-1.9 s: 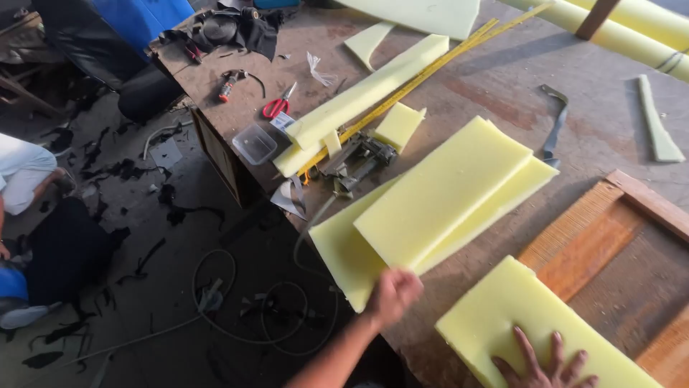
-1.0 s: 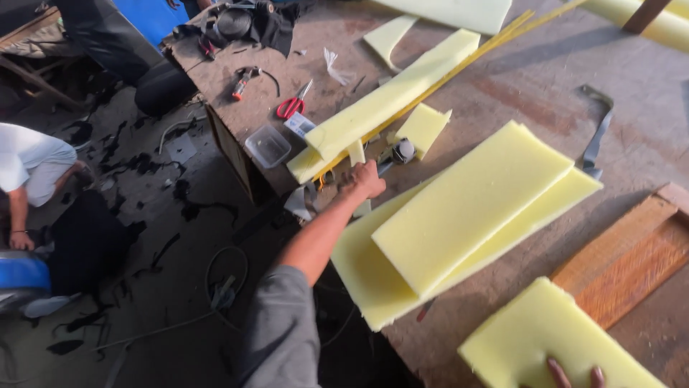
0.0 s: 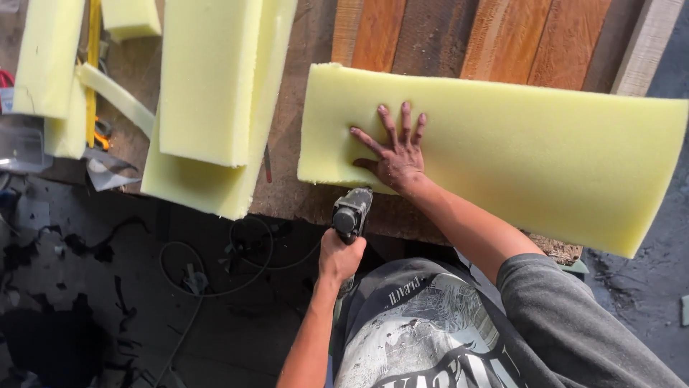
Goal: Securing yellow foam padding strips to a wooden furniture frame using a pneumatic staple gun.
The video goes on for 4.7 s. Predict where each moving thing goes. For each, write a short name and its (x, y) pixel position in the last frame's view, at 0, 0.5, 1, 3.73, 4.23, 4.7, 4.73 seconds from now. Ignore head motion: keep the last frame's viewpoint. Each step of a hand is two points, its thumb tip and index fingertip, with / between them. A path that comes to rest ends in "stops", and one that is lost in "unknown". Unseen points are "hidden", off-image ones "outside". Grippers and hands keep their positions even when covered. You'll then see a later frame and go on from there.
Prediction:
pneumatic staple gun: (349, 220) (355, 207) (365, 209) (291, 221) stops
wide yellow foam padding strip: (495, 156) (495, 156) (495, 156) (495, 156) (495, 156) (457, 182) (460, 181)
left hand: (355, 243)/(350, 253) (360, 233)/(353, 234) (368, 234)/(363, 236) unknown
right hand: (356, 165)/(352, 128) (359, 167)/(354, 132) (357, 167)/(354, 131) (445, 189)/(426, 148) (508, 204)/(485, 194) (499, 182)/(483, 152) (490, 170)/(474, 129)

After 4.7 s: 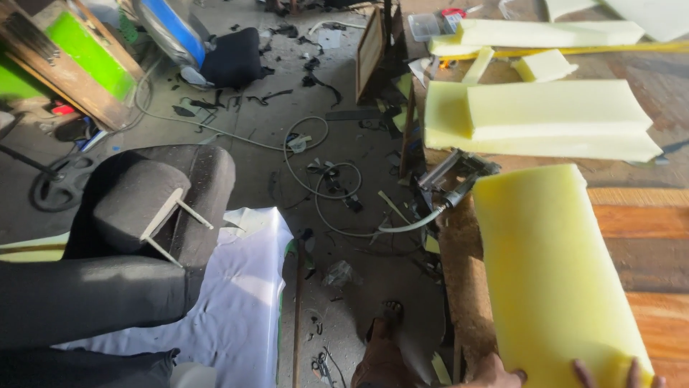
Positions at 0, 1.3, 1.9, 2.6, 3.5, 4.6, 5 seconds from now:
pneumatic staple gun: (458, 180) (458, 180) (458, 180) (458, 180) (460, 343) outside (462, 302)
wide yellow foam padding strip: (556, 286) (554, 300) (545, 276) (545, 267) (590, 296) (596, 305) (612, 318)
left hand: (526, 368)/(505, 368) outside/(503, 387) (514, 380)/(500, 375) (461, 210)/(457, 180) (441, 360)/(436, 363) outside (441, 312)/(434, 310)
right hand: (551, 331)/(582, 306) outside (511, 357)/(522, 332) (509, 357)/(522, 338) (512, 360)/(524, 340) (515, 361)/(526, 340) (522, 327)/(556, 307)

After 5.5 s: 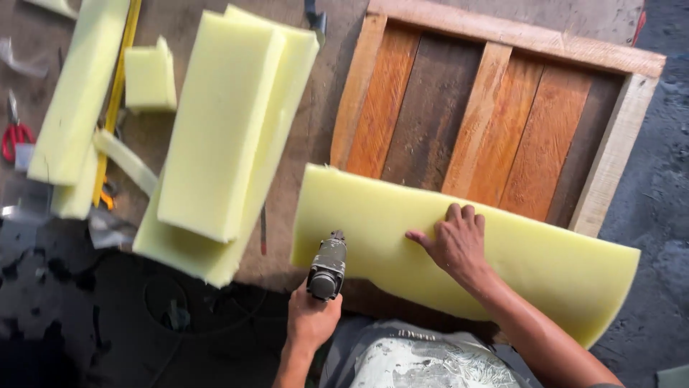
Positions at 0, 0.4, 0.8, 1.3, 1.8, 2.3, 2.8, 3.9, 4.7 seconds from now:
pneumatic staple gun: (327, 272) (324, 260) (292, 242) (306, 184) (316, 191) (312, 182) (424, 207) (448, 204) (487, 210)
wide yellow foam padding strip: (458, 257) (452, 239) (457, 229) (456, 230) (457, 238) (464, 246) (461, 252) (506, 218) (482, 247)
left hand: (331, 295)/(328, 291) (326, 273)/(323, 268) (300, 251)/(281, 257) (309, 186)/(303, 192) (310, 188)/(314, 192) (318, 190)/(311, 197) (438, 216)/(441, 217) (462, 210)/(455, 219) (513, 230)/(505, 231)
right hand: (408, 237)/(447, 237) (357, 216)/(365, 165) (344, 202)/(351, 177) (348, 203)/(352, 178) (349, 207)/(354, 179) (452, 237)/(467, 207) (449, 230)/(469, 212) (548, 233)/(610, 200) (555, 257)/(580, 250)

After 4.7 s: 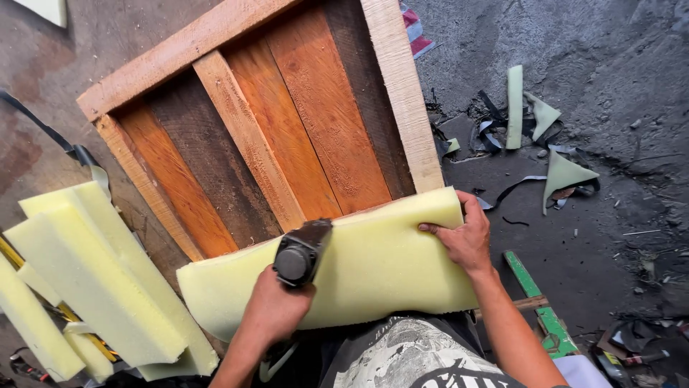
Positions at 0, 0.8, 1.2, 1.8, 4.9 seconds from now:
pneumatic staple gun: (300, 257) (429, 217) (442, 215) (413, 231) hidden
wide yellow foam padding strip: (339, 269) (342, 270) (341, 267) (343, 270) (357, 202)
long narrow yellow foam strip: (32, 323) (32, 323) (32, 323) (32, 323) (26, 272)
left hand: (304, 293)/(310, 284) (431, 245)/(417, 249) (437, 247)/(424, 249) (404, 268)/(404, 259) (80, 338)/(82, 340)

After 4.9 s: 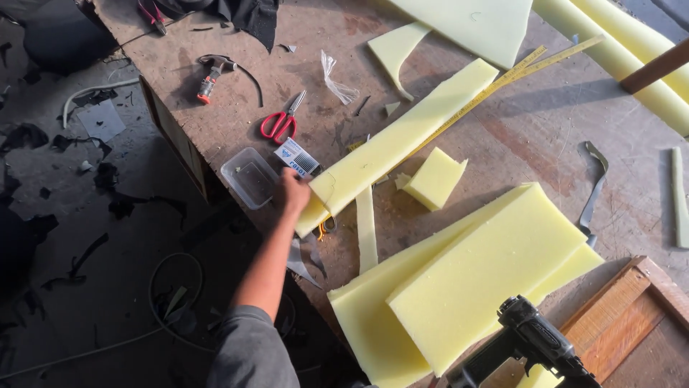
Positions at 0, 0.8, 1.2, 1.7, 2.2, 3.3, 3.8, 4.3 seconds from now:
pneumatic staple gun: hidden (537, 367) outside outside outside outside outside outside
wide yellow foam padding strip: (540, 378) (540, 378) (540, 378) (540, 378) (540, 378) (540, 378) (540, 378) outside
long narrow yellow foam strip: (401, 135) (424, 129) stops
small white and blue staple box: (297, 158) (301, 161) (298, 158) (299, 162) (321, 191) (321, 191) hidden hidden
left hand: (308, 176)/(299, 174) (320, 187)/(310, 180) (316, 189)/(332, 168) (347, 182)/(347, 177) outside outside outside outside

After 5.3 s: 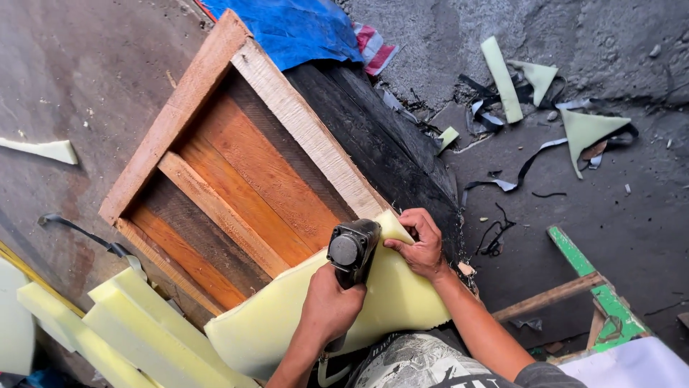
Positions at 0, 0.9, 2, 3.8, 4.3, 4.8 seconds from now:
pneumatic staple gun: (351, 253) (338, 259) (317, 314) (259, 332) stops
wide yellow foam padding strip: (323, 302) (325, 304) (314, 306) (239, 362) stops
rectangular yellow foam slab: (156, 350) (156, 350) (156, 350) (156, 350) (108, 363) outside
left hand: (353, 287)/(350, 287) (339, 304)/(340, 304) (302, 358)/(297, 367) (220, 379)/(203, 385) (176, 386)/outside outside
right hand: (387, 243)/(399, 221) (388, 241)/(396, 211) (377, 241)/(388, 210) unknown

